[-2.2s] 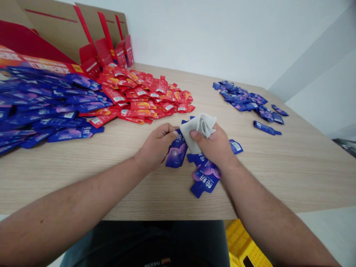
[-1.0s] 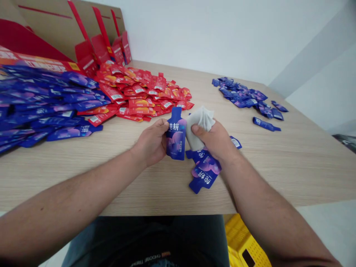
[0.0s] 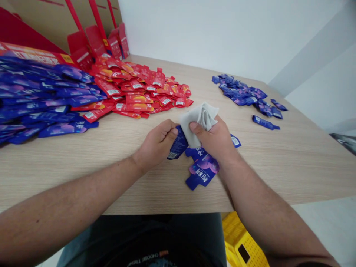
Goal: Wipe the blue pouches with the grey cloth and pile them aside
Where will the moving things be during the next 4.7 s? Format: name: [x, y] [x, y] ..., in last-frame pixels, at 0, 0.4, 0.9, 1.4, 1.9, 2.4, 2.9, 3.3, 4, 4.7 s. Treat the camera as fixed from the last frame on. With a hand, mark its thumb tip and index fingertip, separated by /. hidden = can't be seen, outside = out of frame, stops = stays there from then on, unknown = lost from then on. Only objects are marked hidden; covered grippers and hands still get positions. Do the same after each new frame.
grey cloth: [199, 122] [197, 121] [175, 141] [174, 141] [189, 126] [204, 121] [197, 126] [193, 131] [208, 116] [208, 112]
blue pouch: [178, 143] [177, 142] [175, 126] [172, 124] [176, 136] [174, 133] [96, 76] hidden hidden hidden
left hand: [178, 131]/[180, 136] [178, 130]/[175, 134] [171, 123]/[167, 127] [167, 120]/[165, 123] [173, 126]/[169, 128] [167, 121]/[165, 126] [79, 60]/[79, 68] [45, 62]/[54, 68] [106, 108]/[116, 105] [195, 156]/[185, 148]
right hand: [190, 122]/[192, 118] [187, 125]/[189, 118] [169, 146]/[175, 141] [169, 145]/[175, 140] [181, 130]/[185, 124] [194, 122]/[197, 117] [190, 127]/[193, 129] [186, 131]/[192, 133] [201, 116]/[206, 110] [203, 114]/[206, 105]

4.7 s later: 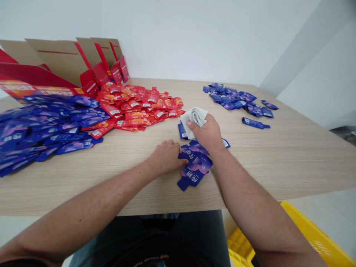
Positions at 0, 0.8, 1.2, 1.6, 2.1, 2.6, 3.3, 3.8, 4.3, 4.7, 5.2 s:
grey cloth: [193, 120] [191, 122] [194, 119] [189, 125] [171, 144] [181, 132] [177, 136] [167, 150] [168, 146] [180, 133] [167, 150]
blue pouch: [196, 149] [192, 148] [184, 140] [166, 134] [163, 148] [167, 147] [167, 141] [167, 135] [165, 134] [168, 150] [165, 140]
left hand: [188, 161]/[178, 154] [178, 149]/[179, 152] [172, 137]/[171, 141] [157, 129]/[153, 129] [161, 131]/[156, 136] [164, 137]/[159, 142] [163, 134]/[156, 137] [160, 133]/[156, 137] [159, 132]/[153, 136] [165, 138]/[159, 140] [161, 136]/[155, 137]
right hand: [188, 123]/[191, 114] [187, 124]/[191, 116] [189, 123]/[191, 114] [181, 130]/[184, 124] [164, 153]/[168, 144] [170, 136]/[176, 132] [168, 144]/[172, 140] [164, 156]/[164, 150] [164, 154]/[164, 147] [172, 136]/[176, 127] [161, 155]/[165, 149]

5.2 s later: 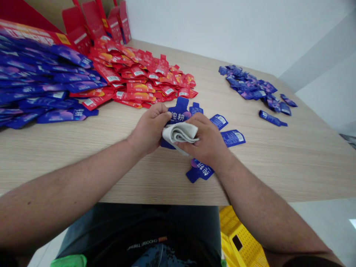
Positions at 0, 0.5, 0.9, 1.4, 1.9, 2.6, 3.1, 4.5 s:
grey cloth: [180, 135] [188, 128] [220, 104] [188, 124] [195, 119] [199, 117] [206, 112] [203, 111]
blue pouch: [176, 122] [177, 128] [182, 125] [174, 135] [177, 129] [177, 134] stops
left hand: [174, 117]/[167, 118] [177, 118]/[169, 120] [177, 112]/[168, 115] [189, 125]/[183, 123] [177, 115]/[172, 120] [180, 118]/[173, 120] [183, 124]/[176, 125] [179, 122]/[173, 122]
right hand: [172, 141]/[177, 133] [182, 136]/[186, 130] [214, 100]/[211, 98] [179, 125]/[183, 121] [183, 122]/[188, 116] [185, 123]/[190, 117] [192, 115]/[198, 108] [192, 116]/[197, 107]

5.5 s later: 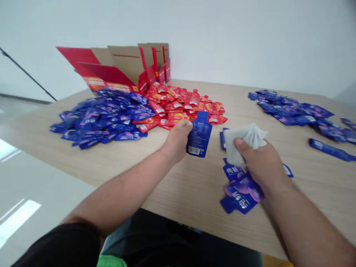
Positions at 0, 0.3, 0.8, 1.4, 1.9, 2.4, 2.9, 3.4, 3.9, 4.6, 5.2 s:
grey cloth: [244, 141] [241, 143] [236, 145] [234, 148] [255, 131] [259, 127] [259, 127] [257, 128] [224, 153] [221, 147] [222, 151]
blue pouch: [199, 136] [161, 119] [105, 72] hidden hidden hidden hidden hidden hidden hidden hidden
blue pouch: [243, 194] [243, 194] [243, 194] [243, 194] [243, 194] [248, 193] [235, 188] [226, 180] [219, 160] [214, 156] [213, 164]
left hand: [191, 122]/[189, 127] [156, 107]/[152, 111] [101, 71]/[102, 75] [113, 90]/[116, 89] [161, 136]/[165, 134] [242, 208]/[232, 179] [220, 195]/[220, 172] [204, 175]/[201, 177] [220, 144]/[211, 143] [211, 142]/[205, 144] [212, 148]/[206, 149]
right hand: [233, 139]/[234, 139] [231, 141]/[234, 146] [225, 143]/[229, 149] [224, 146]/[226, 151] [246, 131]/[247, 128] [252, 127]/[251, 122] [253, 127]/[252, 120] [249, 129]/[248, 122] [220, 158]/[219, 150] [216, 146]/[214, 145] [219, 149]/[220, 148]

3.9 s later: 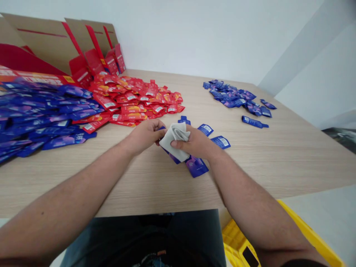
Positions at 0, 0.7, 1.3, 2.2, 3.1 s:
grey cloth: [175, 139] [174, 135] [174, 139] [182, 130] [177, 137]
blue pouch: [171, 148] [168, 144] [164, 152] [164, 150] [163, 154]
left hand: [171, 132]/[165, 133] [164, 132]/[161, 135] [164, 138]/[159, 140] stops
right hand: [171, 145]/[172, 138] [168, 134]/[169, 134] [171, 137]/[173, 136] [174, 134]/[176, 133] [171, 135]/[173, 134]

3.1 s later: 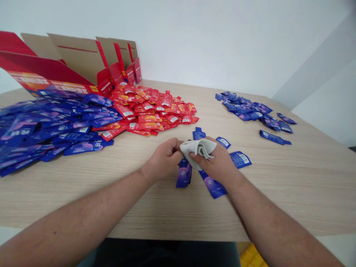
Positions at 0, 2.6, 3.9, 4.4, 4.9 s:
grey cloth: [197, 151] [194, 159] [200, 145] [202, 145] [204, 143]
blue pouch: [185, 169] [181, 152] [186, 151] [183, 164] [184, 165]
left hand: [184, 153]/[180, 154] [176, 144]/[171, 143] [183, 141]/[179, 146] [186, 151]/[180, 153] [187, 153]/[182, 155]
right hand: [192, 149]/[193, 147] [188, 163]/[188, 156] [192, 145]/[192, 143] [194, 147]/[196, 143] [196, 146]/[198, 142]

